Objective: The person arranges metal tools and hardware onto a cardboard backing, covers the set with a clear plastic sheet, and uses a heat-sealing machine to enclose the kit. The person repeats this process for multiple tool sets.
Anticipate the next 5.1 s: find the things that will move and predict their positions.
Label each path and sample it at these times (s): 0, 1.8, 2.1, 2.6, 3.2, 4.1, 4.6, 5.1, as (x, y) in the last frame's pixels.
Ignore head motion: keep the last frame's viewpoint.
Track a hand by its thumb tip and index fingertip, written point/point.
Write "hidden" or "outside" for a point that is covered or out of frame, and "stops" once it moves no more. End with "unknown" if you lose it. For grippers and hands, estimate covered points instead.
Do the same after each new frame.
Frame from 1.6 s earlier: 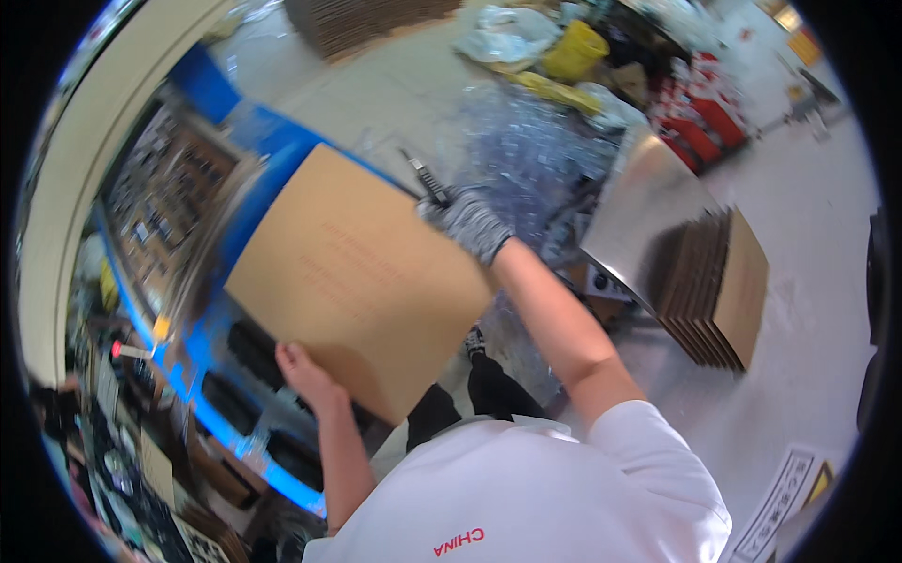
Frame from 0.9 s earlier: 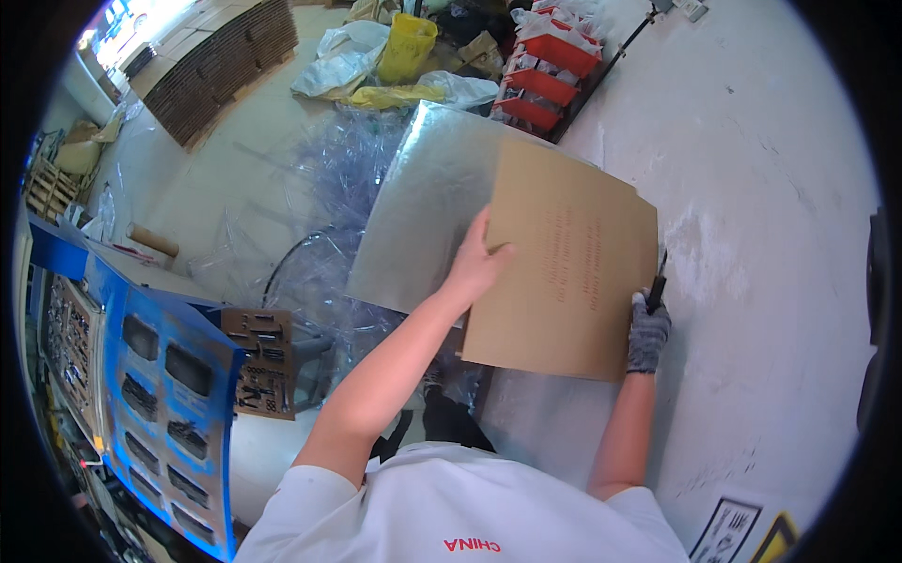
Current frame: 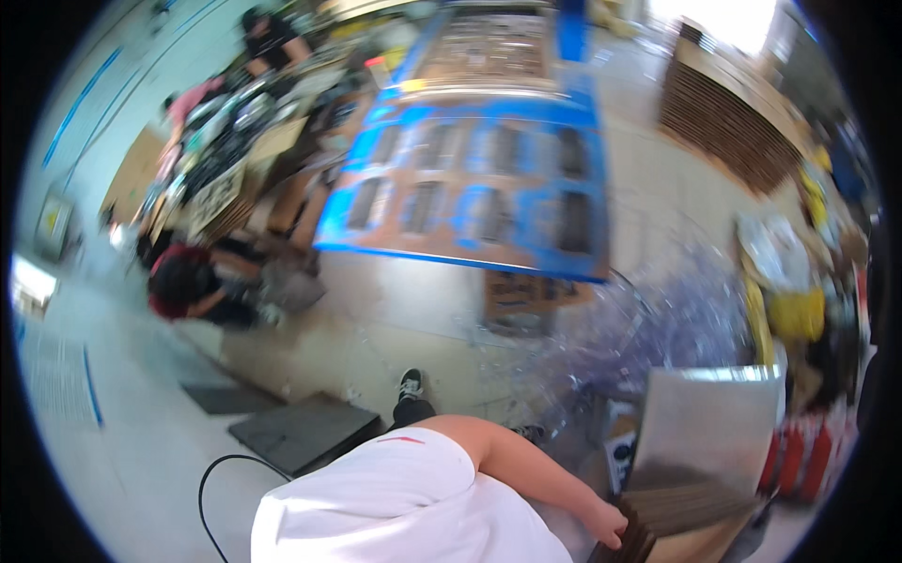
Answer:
black utility knife: hidden hidden hidden hidden hidden (425, 326) (546, 214) (613, 149)
film-sealed two-panel cardboard tool kit: (486, 46) (486, 46) (486, 46) (486, 46) (486, 46) (455, 155) (456, 156) (461, 167)
metal clamping frame with red-knobbed lever: (486, 49) (459, 51) (429, 35) (436, 29) (429, 42) (448, 38) stops
left hand: (622, 541)/(610, 534) (389, 38)/(400, 44) (426, 61)/(434, 75) (446, 25)/(451, 28) (438, 59)/(442, 60) (389, 162)/(390, 175) (406, 105)/(411, 116) (412, 113)/(413, 126)
right hand: (755, 508)/(773, 504) (491, 103)/(492, 108) (499, 101)/(498, 106) (491, 112)/(484, 117) (478, 120)/(464, 126) (412, 304)/(416, 316) (554, 166)/(576, 171) (593, 153)/(608, 169)

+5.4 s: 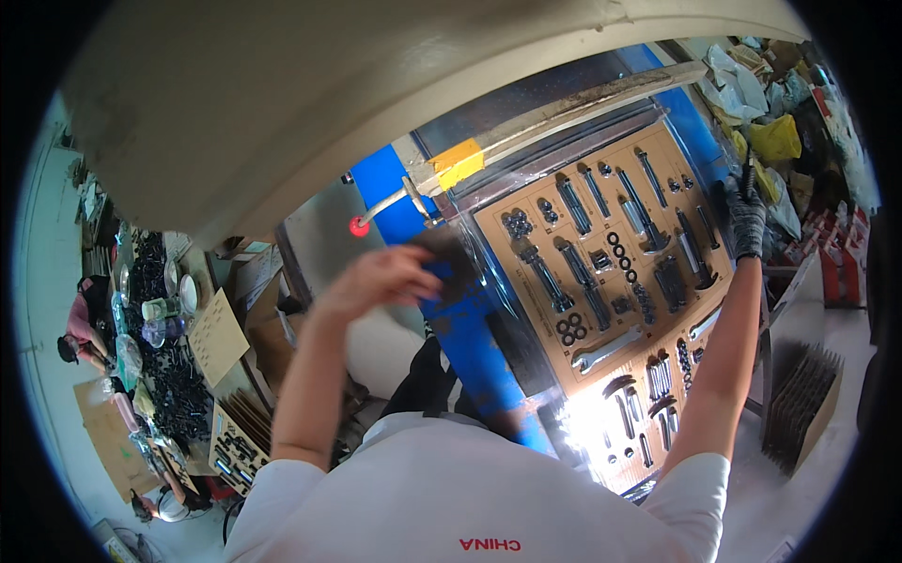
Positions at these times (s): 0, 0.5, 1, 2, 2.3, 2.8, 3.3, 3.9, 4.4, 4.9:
black utility knife: (747, 176) (570, 132) (543, 160) (471, 237) (527, 251) hidden hidden hidden hidden hidden
metal clamping frame with red-knobbed lever: (528, 91) (530, 149) (482, 122) (381, 80) stops
cardboard backing with black tools and wrench: (237, 450) (237, 450) (237, 450) (237, 450) (237, 450) (237, 450) (239, 460) (243, 458) (215, 432) (181, 318)
left hand: (410, 238)/(427, 245) (342, 174)/(346, 180) (354, 154)/(360, 174) (340, 141)/(352, 139) (357, 139)/(355, 136) (250, 289)/(250, 282) (291, 481)/(299, 479) (283, 482)/(284, 473) (251, 472)/(254, 465) (190, 378)/(198, 370)
right hand: (721, 169)/(723, 170) (564, 139)/(581, 142) (533, 213)/(535, 192) (468, 263)/(471, 254) (545, 323)/(541, 285) (309, 286)/(310, 278) (209, 415)/(210, 410) (219, 420)/(223, 415) (197, 377)/(202, 373) (202, 244)/(210, 245)

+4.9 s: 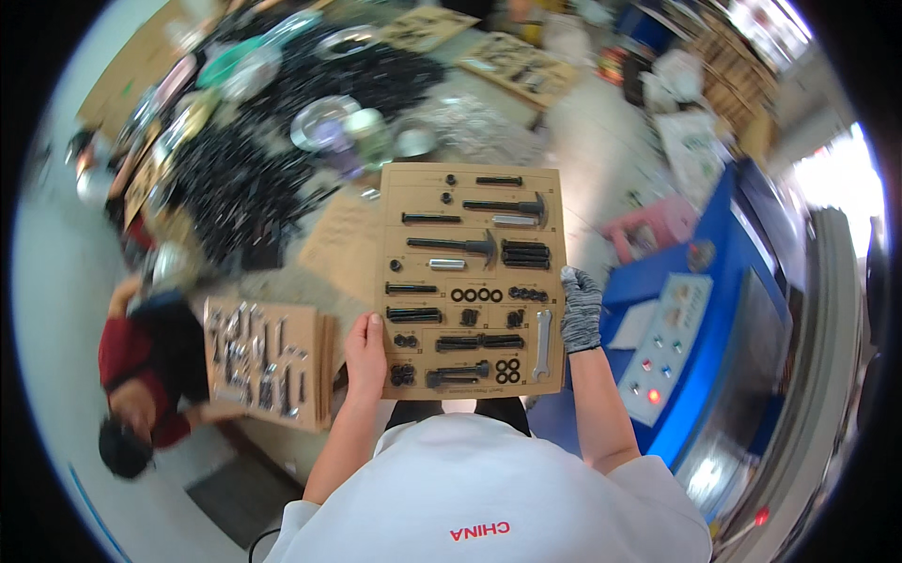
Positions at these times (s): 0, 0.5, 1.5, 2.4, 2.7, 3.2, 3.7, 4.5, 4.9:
cardboard backing with black tools and wrench: (469, 279) (683, 327) (690, 400) (710, 355) (707, 370) (674, 457) (652, 443) (695, 442) (700, 440)
cardboard backing with silver bolts: hidden hidden hidden hidden hidden (713, 336) (713, 336) (728, 352) (732, 352)
left hand: (376, 315)/(387, 314) (645, 275)/(639, 279) (727, 369)/(726, 365) (745, 307)/(741, 307) (749, 325)/(744, 326) (713, 412)/(707, 410) (704, 389)/(705, 381) (728, 294)/(728, 274) (729, 294)/(734, 285)
right hand: (566, 271)/(560, 273) (709, 374)/(701, 374) (682, 477)/(675, 477) (717, 412)/(713, 415) (706, 437)/(703, 438) (648, 518)/(646, 519) (655, 503)/(655, 504) (630, 493)/(630, 497) (641, 485)/(641, 491)

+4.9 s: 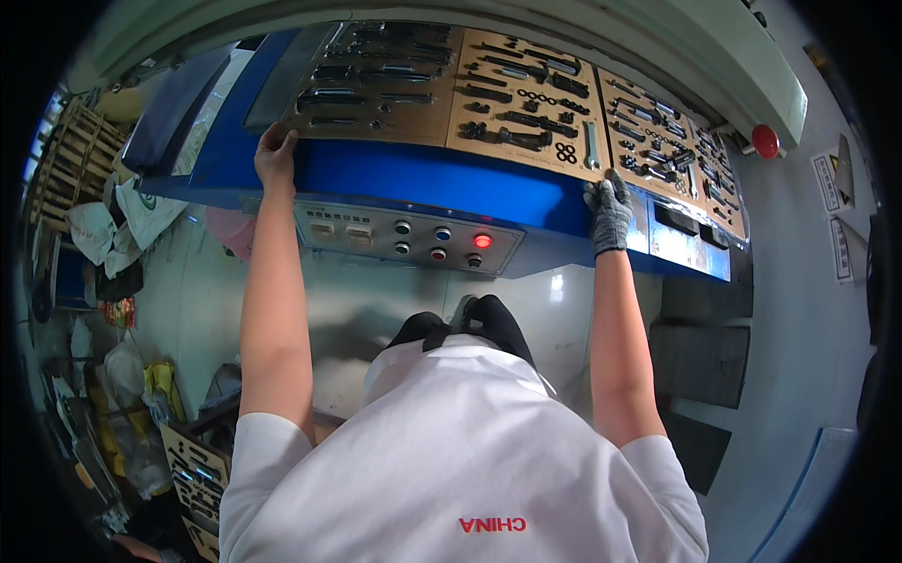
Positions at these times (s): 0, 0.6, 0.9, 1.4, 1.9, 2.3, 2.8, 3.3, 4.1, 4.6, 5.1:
black utility knife: (676, 159) (676, 159) (676, 159) (676, 159) (676, 159) (676, 159) (676, 159) (692, 212) (709, 211) (699, 92) (683, 181)
film-sealed two-panel cardboard tool kit: (676, 155) (676, 155) (676, 155) (676, 155) (678, 155) (684, 157) (689, 164) (668, 168) (658, 163) (639, 166) (639, 166)
cardboard backing with black tools and wrench: (524, 101) (520, 102) (526, 83) stops
clear plastic film strip: hidden hidden hidden hidden hidden hidden (694, 241) (694, 206) (708, 229) (731, 170) (731, 170)
left hand: (294, 131)/(279, 123) (299, 121)/(278, 112) (436, 275)/(425, 262) (439, 272)/(431, 274) (590, 178)/(574, 177) (568, 192)/(555, 192) (686, 295)/(683, 296) (716, 290)/(711, 287) (748, 266)/(742, 262) (759, 270)/(745, 276) (696, 294)/(691, 292)
right hand: (604, 181)/(608, 171) (598, 165)/(600, 156) (599, 169)/(608, 161) (655, 281)/(660, 264) (746, 289)/(744, 281) (730, 198)/(724, 194) (708, 120)/(703, 115) (709, 193)/(705, 197) (727, 208)/(720, 204) (704, 100)/(696, 94) (707, 181)/(698, 178)

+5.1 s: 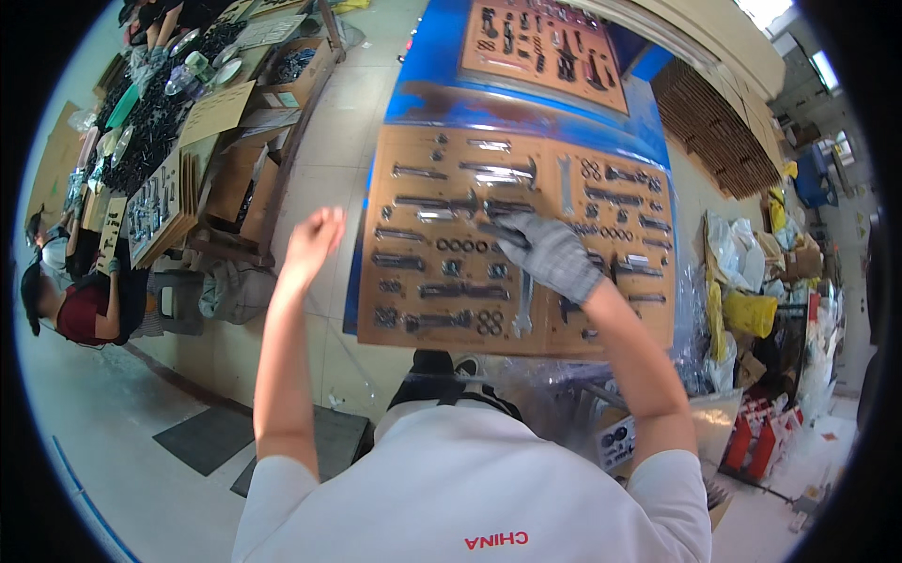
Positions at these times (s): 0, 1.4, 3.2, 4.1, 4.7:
black utility knife: (503, 232) (651, 184) (674, 381) (570, 178) (560, 382)
film-sealed two-panel cardboard tool kit: (524, 242) (524, 242) (524, 242) (544, 250) (542, 256)
clear plastic film strip: (528, 124) (513, 120) (658, 228) hidden hidden
left hand: (340, 213)/(347, 227) (352, 105)/(356, 104) (748, 328)/(774, 307) (528, 196)/(522, 167) (520, 197)/(513, 167)
right hand: (505, 243)/(506, 226) (657, 187)/(659, 183) (669, 395)/(663, 371) (572, 190)/(578, 162) (548, 403)/(551, 377)

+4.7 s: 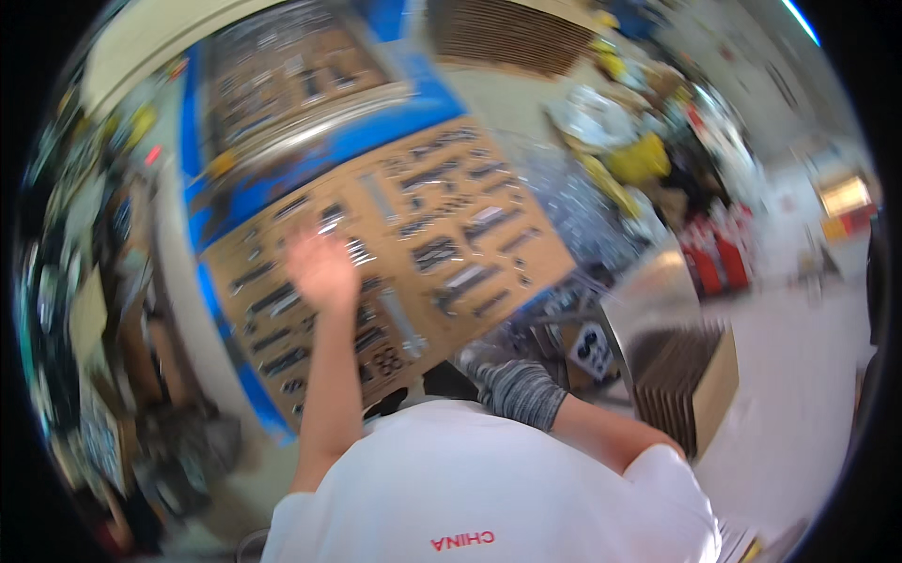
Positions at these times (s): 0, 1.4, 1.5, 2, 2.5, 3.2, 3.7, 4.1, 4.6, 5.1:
black utility knife: (472, 369) (526, 189) (527, 184) (643, 290) (724, 426) (736, 333) (721, 323) (427, 393) (326, 267) (336, 255)
film-sealed two-panel cardboard tool kit: (392, 267) (438, 228) (441, 229) (571, 276) (709, 378) (706, 390) (724, 390) stops
left hand: (333, 238)/(311, 217) (371, 261)/(363, 251) (374, 257)/(366, 245) (508, 253)/(504, 235) (704, 357)/(708, 332) (702, 425)/(678, 438) (589, 393)/(581, 394) (359, 464)/(368, 456) (240, 418)/(249, 411) (165, 203)/(187, 203)
right hand: (476, 392)/(464, 368) (517, 196)/(520, 204) (516, 196)/(521, 206) (636, 293)/(627, 303) (722, 416)/(720, 422) (731, 337)/(729, 347) (716, 335)/(718, 321) (424, 411)/(428, 413) (310, 285)/(313, 284) (319, 270)/(324, 263)

